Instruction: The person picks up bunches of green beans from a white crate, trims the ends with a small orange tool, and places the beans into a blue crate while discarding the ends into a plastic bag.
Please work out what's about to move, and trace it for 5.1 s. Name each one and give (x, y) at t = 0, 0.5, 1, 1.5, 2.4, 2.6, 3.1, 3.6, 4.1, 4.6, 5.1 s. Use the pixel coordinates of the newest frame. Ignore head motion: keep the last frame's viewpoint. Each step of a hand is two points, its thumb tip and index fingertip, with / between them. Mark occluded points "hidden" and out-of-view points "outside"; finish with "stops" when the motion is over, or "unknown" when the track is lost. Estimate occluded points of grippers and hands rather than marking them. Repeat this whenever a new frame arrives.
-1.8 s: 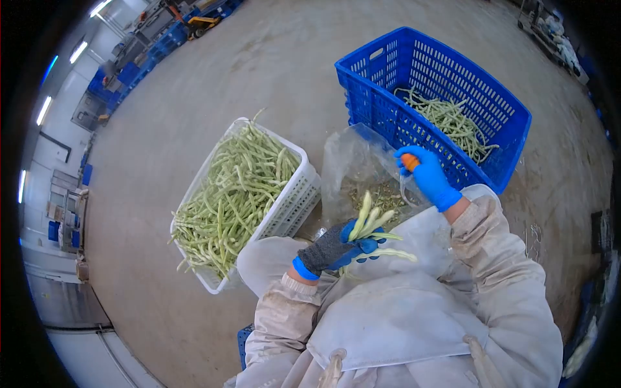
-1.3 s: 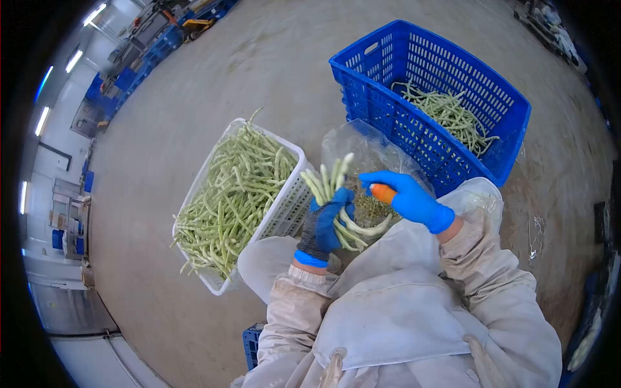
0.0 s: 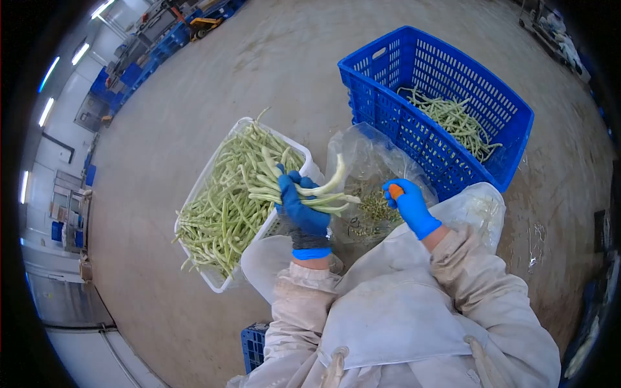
bunch of green beans: (296, 192) (316, 191) (330, 188) (350, 196) (341, 200) (345, 202) (367, 199) (276, 205) (319, 204) (324, 198) (317, 195)
small orange trimming tool: (396, 192) (371, 181) (406, 195) (400, 232) (395, 239) (410, 216) (407, 199) (519, 163) (387, 203) (406, 195) (371, 222)
left hand: (284, 179)/(285, 168) (296, 177)/(306, 158) (328, 179)/(320, 164) (357, 188)/(352, 173) (334, 185)/(342, 164) (335, 184)/(341, 175) (390, 206)/(386, 186) (266, 188)/(271, 170) (315, 183)/(328, 166) (311, 172)/(319, 159) (310, 172)/(308, 163)
right hand: (388, 189)/(383, 183) (364, 178)/(356, 174) (397, 189)/(389, 183) (390, 229)/(387, 223) (390, 241)/(386, 232) (399, 209)/(392, 202) (397, 195)/(393, 188) (513, 155)/(512, 146) (386, 187)/(376, 162) (401, 194)/(387, 181) (366, 223)/(354, 208)

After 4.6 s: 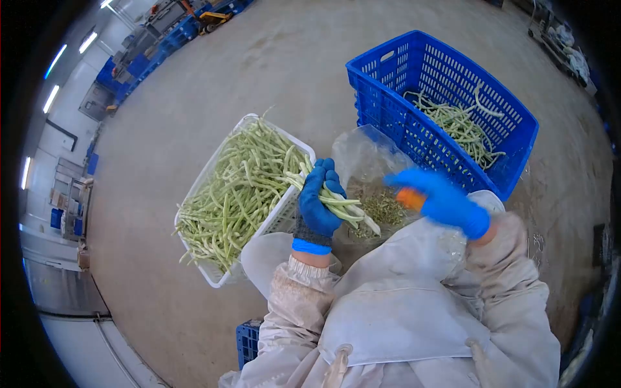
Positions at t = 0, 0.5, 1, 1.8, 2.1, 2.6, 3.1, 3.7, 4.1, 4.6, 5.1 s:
bunch of green beans: (327, 198) (320, 195) (302, 188) (300, 180) (312, 183) (324, 195) (405, 114) hidden hidden hidden hidden
small orange trimming tool: (409, 199) (373, 224) (407, 199) (400, 203) (380, 192) (388, 223) (421, 185) (406, 219) (401, 217) stops
left hand: (316, 171)/(324, 159) (314, 171)/(313, 162) (281, 171)/(283, 160) (274, 164)/(274, 152) (290, 167)/(290, 153) (324, 176)/(325, 155) (408, 117)/(398, 91) (246, 196)/(235, 188) (230, 218)/(221, 211) (219, 225)/(213, 210) (177, 200)/(171, 190)
right hand: (405, 197)/(391, 184) (368, 225)/(357, 210) (407, 197)/(400, 187) (401, 189)/(397, 174) (377, 190)/(369, 175) (385, 208)/(375, 203) (417, 182)/(415, 176) (403, 219)/(397, 206) (398, 218)/(394, 209) stops

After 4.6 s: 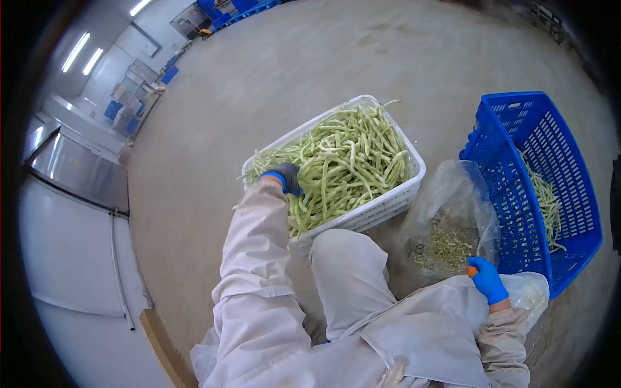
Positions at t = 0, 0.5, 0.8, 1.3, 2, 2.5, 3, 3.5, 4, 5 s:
bunch of green beans: hidden (273, 143) (240, 134) (244, 115) (434, 214) (442, 229) (439, 229) (454, 236) (454, 236) (458, 245)
small orange trimming tool: (473, 272) (471, 268) (472, 267) (476, 240) (474, 248) (498, 251) (512, 264) (486, 275) (480, 262) (482, 268)
left hand: (299, 194)/(298, 176) (268, 152)/(264, 138) (249, 143)/(243, 135) (257, 115)/(265, 102) (427, 196)/(446, 182) (442, 220)/(455, 201) (444, 222)/(456, 200) (466, 233)/(467, 208) (467, 237)/(462, 208) (459, 238)/(469, 214)
right hand: (469, 270)/(470, 261) (469, 266)/(468, 258) (469, 265)/(468, 257) (472, 238)/(474, 220) (472, 243)/(467, 230) (496, 251)/(494, 244) (509, 264)/(505, 257) (484, 271)/(475, 257) (478, 258)/(475, 248) (480, 266)/(479, 258)

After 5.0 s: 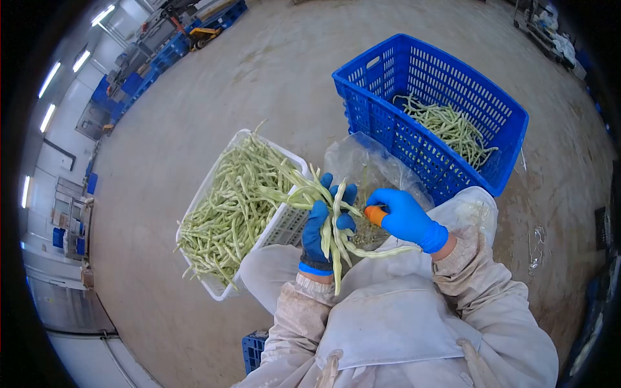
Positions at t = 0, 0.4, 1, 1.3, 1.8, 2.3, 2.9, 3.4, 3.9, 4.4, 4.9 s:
bunch of green beans: (328, 210) (329, 209) (359, 203) (361, 207) (367, 203) (350, 198) (350, 202) (334, 207) (345, 210) (345, 210) (360, 210)
small orange trimming tool: (375, 214) (367, 221) (416, 159) (401, 129) (412, 102) (410, 152) (392, 186) (414, 189) (372, 195) (387, 196) (355, 200)
left hand: (320, 203)/(327, 179) (321, 202)/(329, 179) (367, 205)/(364, 186) (360, 203)/(373, 185) (371, 202)/(378, 179) (371, 204)/(369, 177) (365, 202)/(366, 181) (338, 200)/(343, 180) (357, 206)/(355, 185) (363, 212)/(355, 185) (374, 212)/(365, 194)
right hand: (369, 214)/(366, 208) (359, 219)/(358, 215) (407, 154)/(398, 152) (392, 121)/(385, 121) (404, 91)/(397, 87) (399, 146)/(393, 143) (383, 188)/(377, 181) (409, 180)/(404, 169) (366, 193)/(358, 185) (384, 196)/(376, 191) (357, 192)/(356, 182)

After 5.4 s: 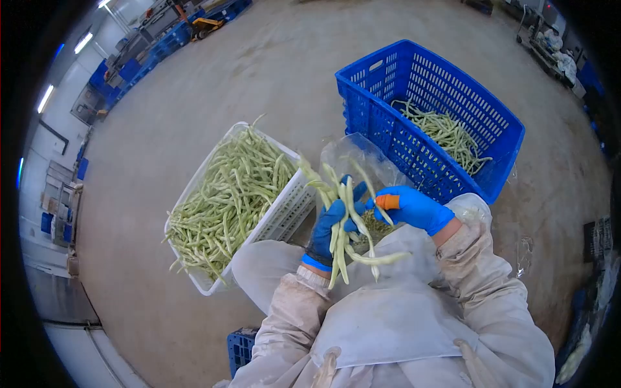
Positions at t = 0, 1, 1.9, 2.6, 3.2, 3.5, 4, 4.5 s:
bunch of green beans: (342, 211) (330, 212) (340, 213) (339, 217) (344, 227) (343, 224) (340, 223) (346, 223)
small orange trimming tool: (387, 202) (389, 216) (375, 196) (397, 185) (417, 152) (403, 182) (384, 203) (384, 189)
left hand: (337, 203)/(347, 183) (327, 202)/(338, 186) (354, 219)/(352, 202) (353, 222)/(353, 209) (357, 233)/(361, 219) (353, 229)/(361, 216) (349, 227)/(357, 212) (359, 226)/(364, 212)
right hand: (379, 197)/(369, 204) (388, 210)/(383, 205) (372, 195)/(369, 188) (394, 177)/(388, 157) (414, 150)/(410, 140) (398, 175)/(384, 153) (379, 202)/(367, 195) (381, 180)/(369, 168)

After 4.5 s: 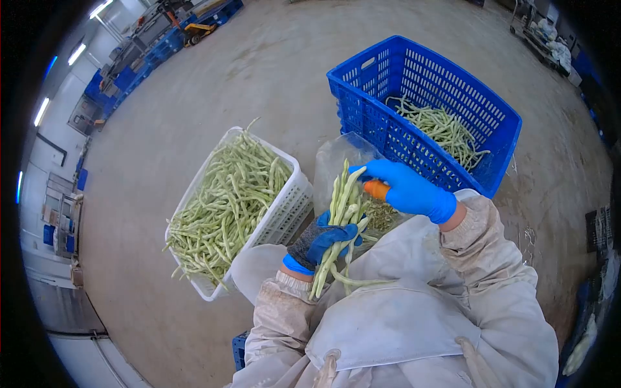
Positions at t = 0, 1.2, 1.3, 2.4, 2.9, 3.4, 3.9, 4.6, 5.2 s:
bunch of green beans: (341, 225) (343, 226) (343, 225) (346, 239) (374, 263) (321, 222) (321, 249) (331, 278) (292, 260)
small orange trimming tool: (376, 190) (392, 171) (388, 174) (388, 205) (380, 215) (382, 215) (389, 241) (398, 257) (426, 251)
left hand: (354, 228)/(359, 213) (355, 232)/(356, 219) (356, 231)/(356, 218) (359, 252)/(361, 234) (370, 275)/(388, 242) (333, 236)/(339, 201) (314, 243)/(334, 224) (336, 284)/(349, 259) (274, 249)/(284, 229)
right hand: (373, 181)/(361, 169) (390, 165)/(374, 149) (386, 173)/(369, 158) (389, 203)/(373, 201) (372, 219)/(366, 223) (372, 216)/(362, 219) (379, 241)/(376, 247) (390, 261)/(386, 266) (416, 253)/(414, 255)

